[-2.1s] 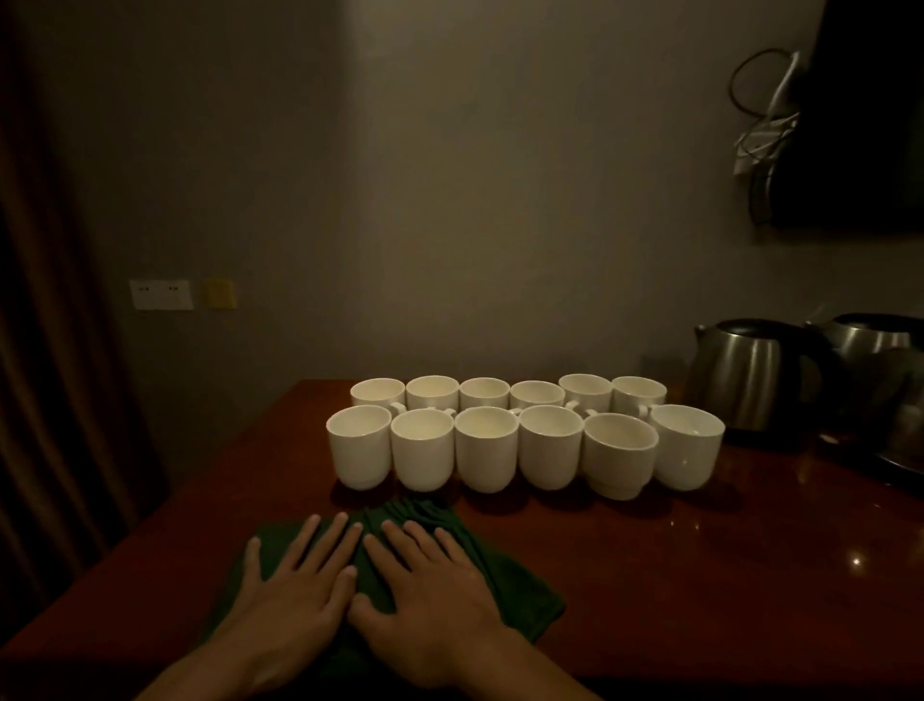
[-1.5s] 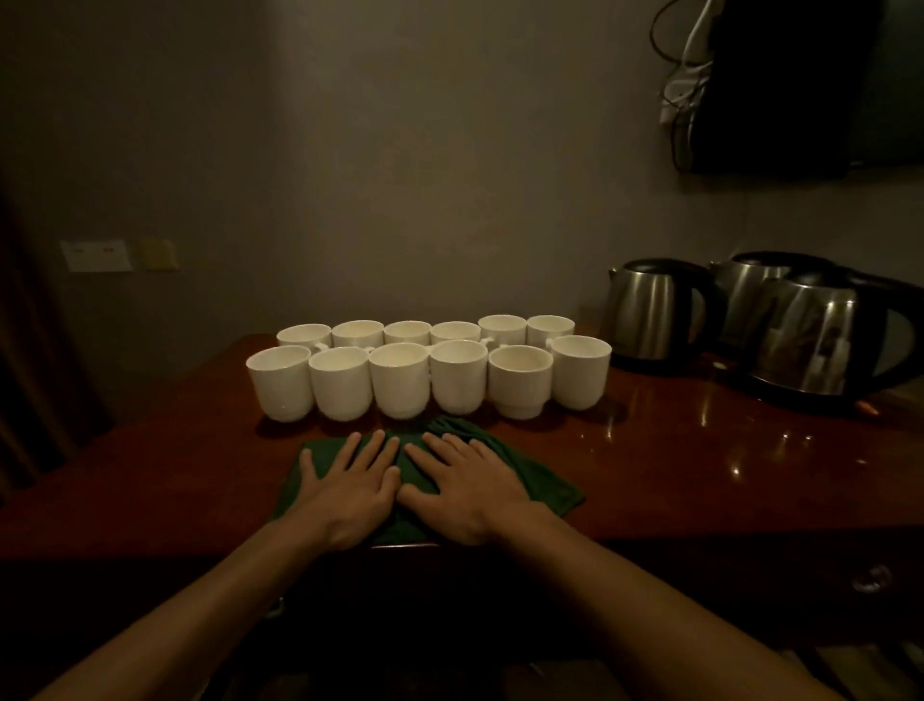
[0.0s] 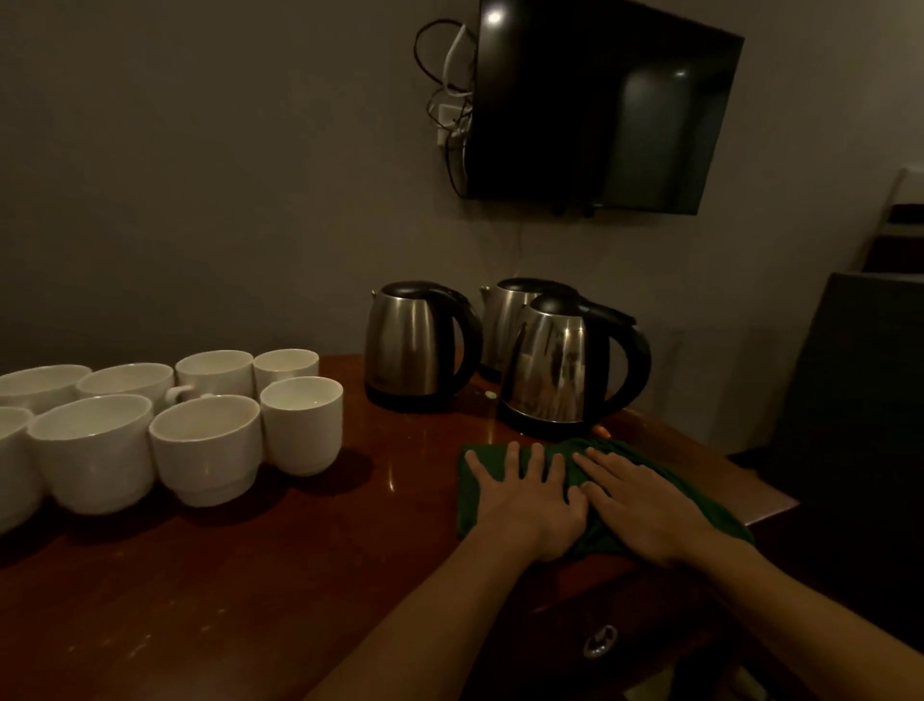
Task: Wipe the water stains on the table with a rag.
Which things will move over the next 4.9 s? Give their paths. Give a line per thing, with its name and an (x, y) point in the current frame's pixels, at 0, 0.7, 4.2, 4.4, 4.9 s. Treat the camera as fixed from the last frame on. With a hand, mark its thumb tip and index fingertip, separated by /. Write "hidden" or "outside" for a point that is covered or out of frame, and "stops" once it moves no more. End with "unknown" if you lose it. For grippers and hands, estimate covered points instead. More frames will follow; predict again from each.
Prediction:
green rag: (585, 494) (632, 493) (617, 452) (618, 451) (626, 442)
polished steel kettle: (559, 364) (559, 364) (420, 401) (434, 378) (413, 403)
left hand: (576, 485)/(555, 448) (627, 480)/(604, 445) (386, 354)/(376, 409) (429, 324)/(406, 371) (444, 311)/(481, 295)
right hand: (587, 502)/(570, 467) (634, 488)/(621, 458) (553, 419)/(583, 397) (560, 420)/(585, 403) (571, 414)/(587, 400)

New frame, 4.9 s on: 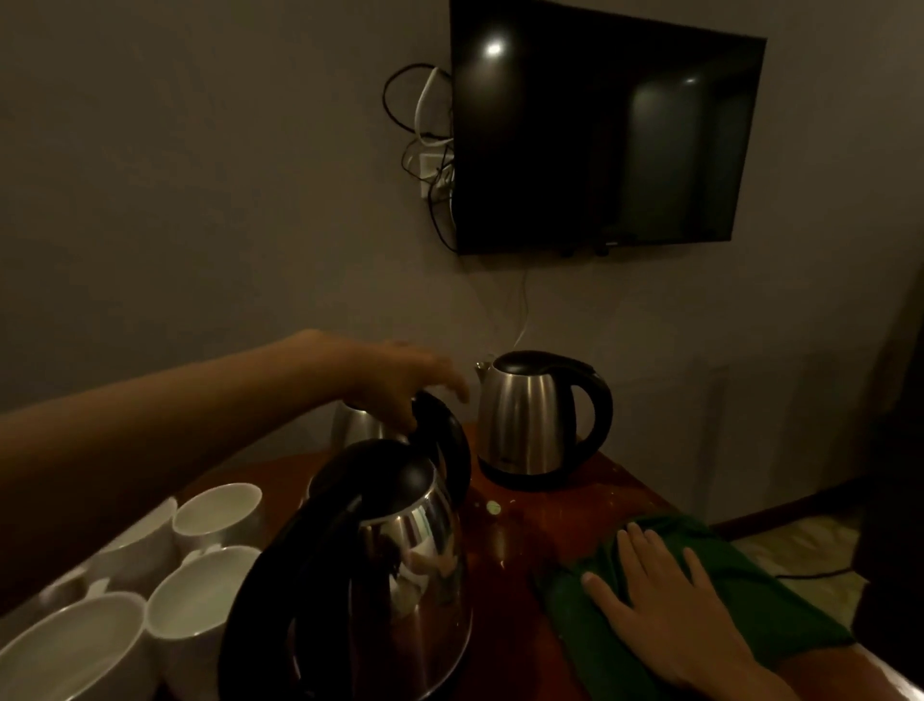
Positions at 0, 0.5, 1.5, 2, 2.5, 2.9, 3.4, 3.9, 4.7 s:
green rag: (679, 607) (667, 615) (667, 613) (665, 607) (643, 589) (636, 580) (621, 552) (630, 533) (643, 543)
brushed steel kettle: (387, 426) (423, 450) (374, 431) (351, 423) (373, 426) stops
left hand: (417, 428)/(465, 398) (426, 434)/(468, 427) (414, 443)/(416, 434) (374, 440)/(399, 413) (435, 430)/(412, 402) (449, 401)/(416, 404) (561, 321)/(538, 344) (591, 376)/(574, 383) (579, 532)/(573, 502)
right hand: (595, 576)/(618, 520) (577, 566)/(615, 517) (573, 562)/(612, 513) (569, 555)/(609, 510) (551, 542)/(590, 498) (544, 533)/(584, 491) (539, 517)/(577, 480) (542, 501)/(577, 479) (583, 551)/(590, 487)

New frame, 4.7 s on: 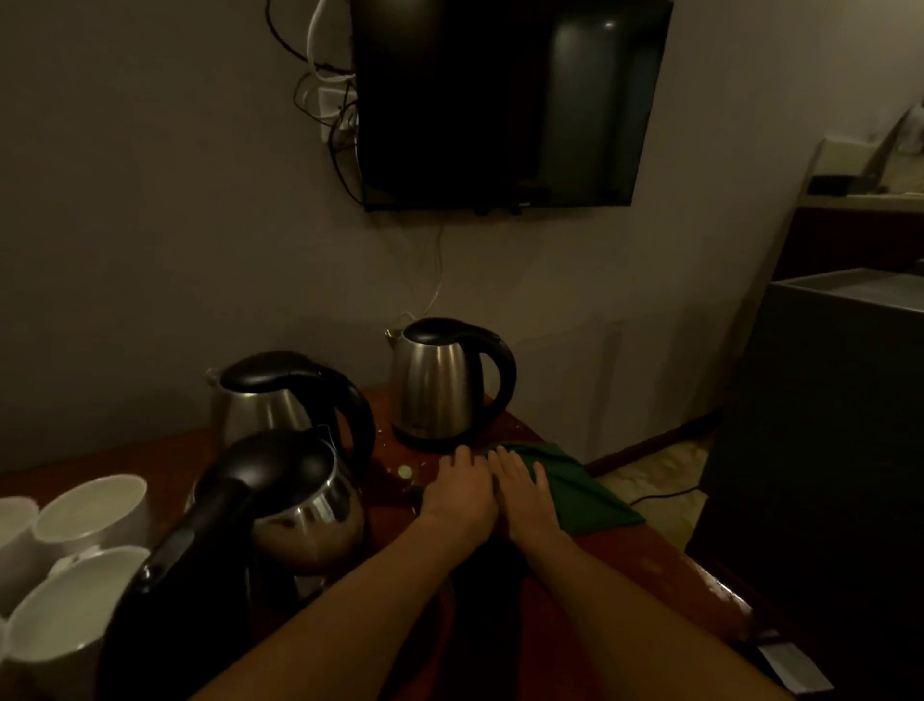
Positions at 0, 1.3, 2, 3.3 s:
green rag: (537, 491) (519, 495) (509, 486) (534, 519)
brushed steel kettle: (439, 383) (439, 383) (442, 383) (464, 368)
left hand: (482, 489)/(478, 461) (499, 483)/(484, 450) (495, 477)/(482, 446) (509, 486)/(486, 469)
right hand: (487, 502)/(494, 445) (495, 446)/(512, 435) (494, 335)/(491, 372) (543, 286)/(549, 351)

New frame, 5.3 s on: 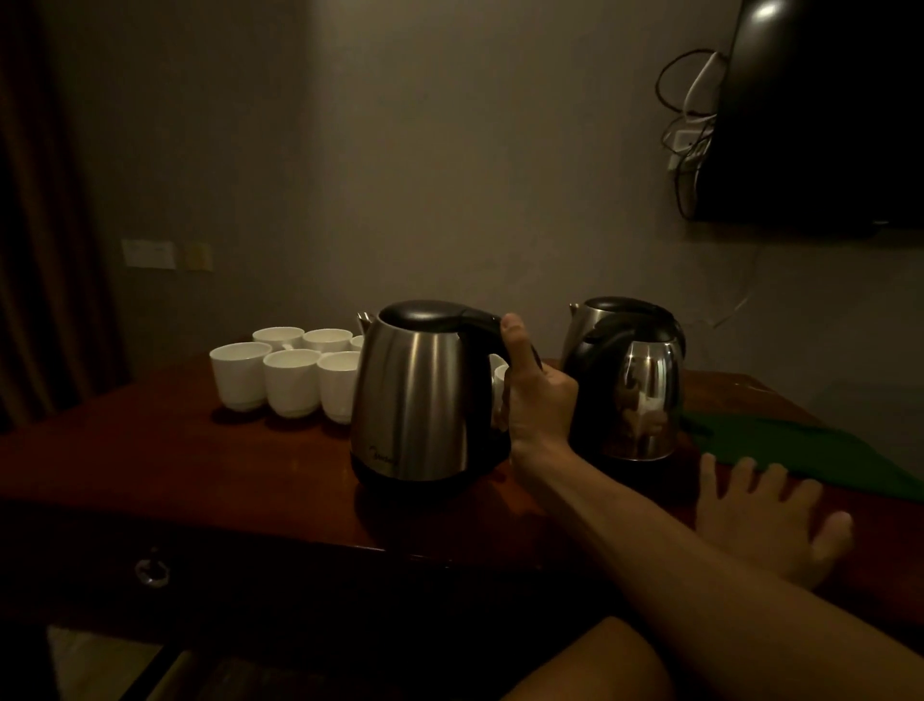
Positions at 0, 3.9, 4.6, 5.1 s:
green rag: (794, 451) (790, 459) (771, 461) (751, 445)
right hand: (507, 317)/(509, 379) (820, 404)/(824, 400) (775, 435)/(814, 427) (749, 420)/(786, 413)

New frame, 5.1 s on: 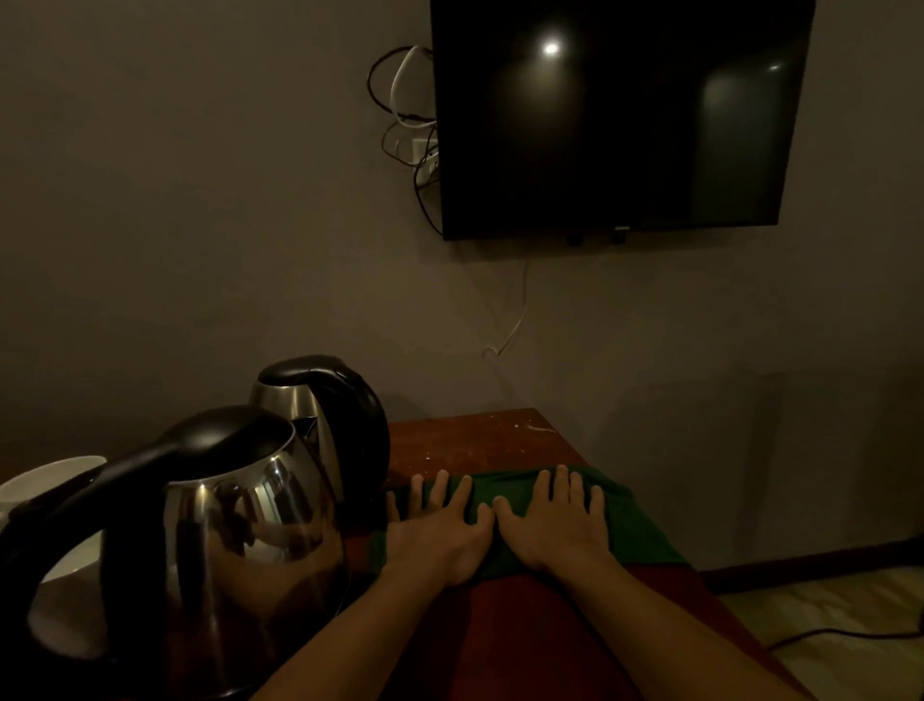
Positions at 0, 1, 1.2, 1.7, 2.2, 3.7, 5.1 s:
green rag: (513, 520) (495, 458) (494, 448) (489, 430) (487, 428) (516, 396) (609, 379)
left hand: (487, 501)/(465, 469) (481, 442)/(464, 425) (483, 433)/(466, 417) (485, 419)/(468, 407) (487, 411)/(468, 408) (487, 358)/(493, 374) (559, 317)/(584, 338)
right hand: (498, 494)/(548, 466) (494, 443)/(530, 424) (495, 434)/(529, 417) (496, 420)/(527, 405) (498, 411)/(524, 399) (535, 332)/(527, 360) (602, 309)/(553, 343)

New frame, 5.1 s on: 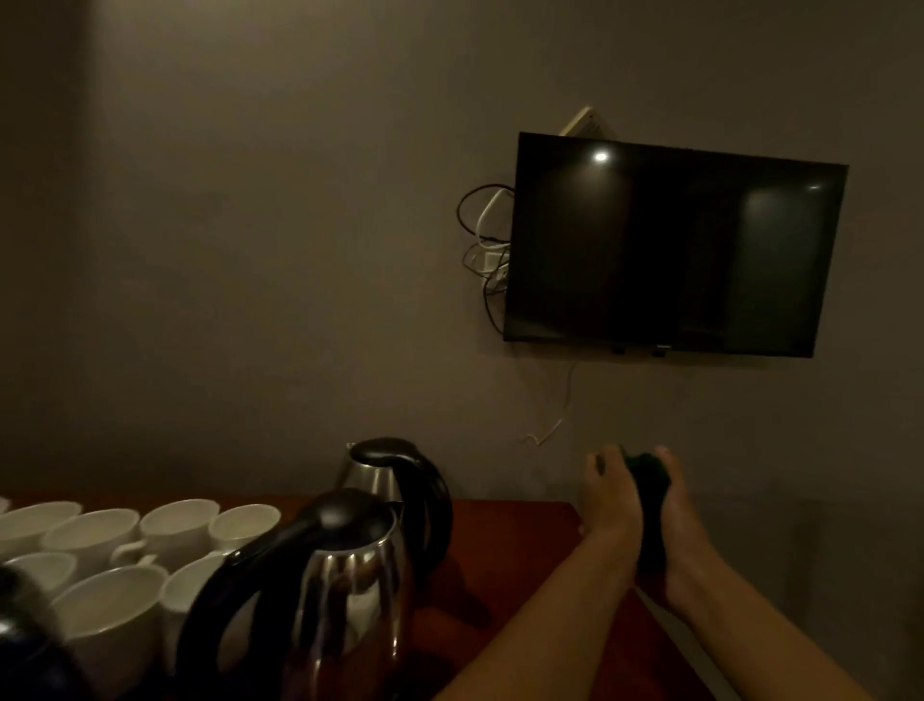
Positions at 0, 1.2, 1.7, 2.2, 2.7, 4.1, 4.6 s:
green rag: (648, 506) (498, 465) (438, 470) (385, 461) (373, 465) outside outside
left hand: (608, 445)/(628, 463) (466, 391)/(483, 415) (394, 386)/(446, 425) (339, 387)/(397, 412) (326, 420)/(390, 429) outside outside
right hand: (646, 449)/(602, 465) (491, 401)/(452, 426) (486, 400)/(429, 417) (416, 424)/(383, 414) (420, 445)/(410, 432) outside outside

